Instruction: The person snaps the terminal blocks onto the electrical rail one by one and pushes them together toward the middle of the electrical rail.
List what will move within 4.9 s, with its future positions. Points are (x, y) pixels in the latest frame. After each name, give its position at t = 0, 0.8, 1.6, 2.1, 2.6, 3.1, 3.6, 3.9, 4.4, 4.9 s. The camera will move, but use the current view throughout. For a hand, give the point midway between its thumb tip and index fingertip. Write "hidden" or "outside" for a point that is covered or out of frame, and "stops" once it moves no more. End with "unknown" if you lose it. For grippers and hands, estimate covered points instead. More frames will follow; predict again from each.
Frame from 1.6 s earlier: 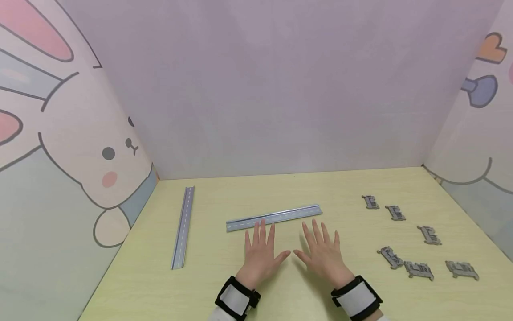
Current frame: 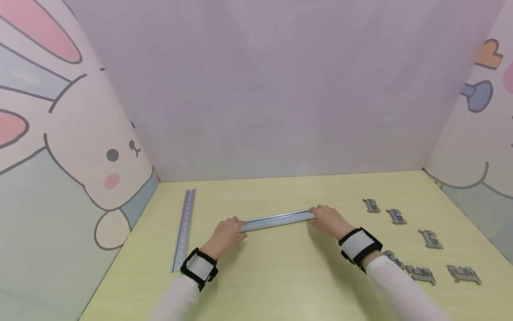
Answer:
silver metal DIN rail: (276, 220) (275, 220) (277, 222) (285, 223) (294, 226) (298, 228) stops
left hand: (250, 229) (246, 228) (248, 228) (255, 228) (262, 228) (267, 230) stops
right hand: (314, 217) (307, 215) (312, 219) (321, 223) (331, 226) (337, 230) (338, 231) (338, 231) (350, 212) (362, 199)

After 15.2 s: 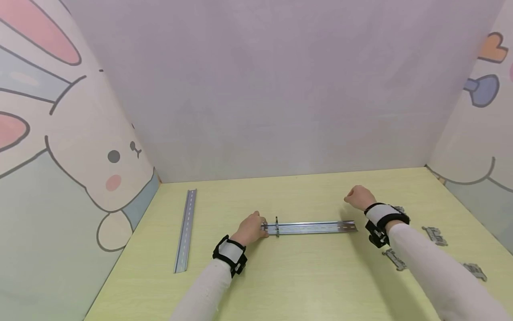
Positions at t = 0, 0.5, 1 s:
right hand: (350, 200) (374, 200) (392, 204)

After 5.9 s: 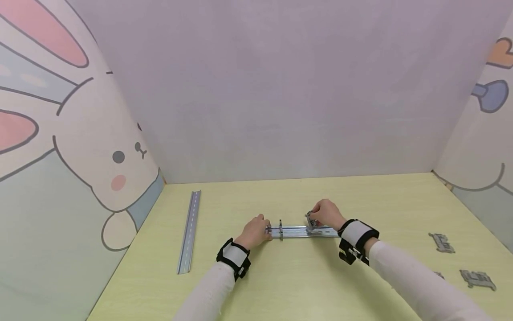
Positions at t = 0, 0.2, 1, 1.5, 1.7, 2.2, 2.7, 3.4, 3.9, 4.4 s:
gray terminal block: hidden (305, 223) (295, 229) stops

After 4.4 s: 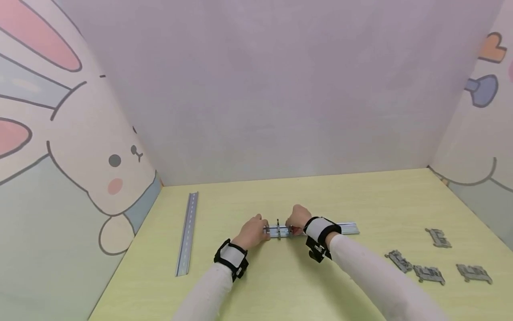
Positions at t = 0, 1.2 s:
right hand: (292, 223) (313, 216)

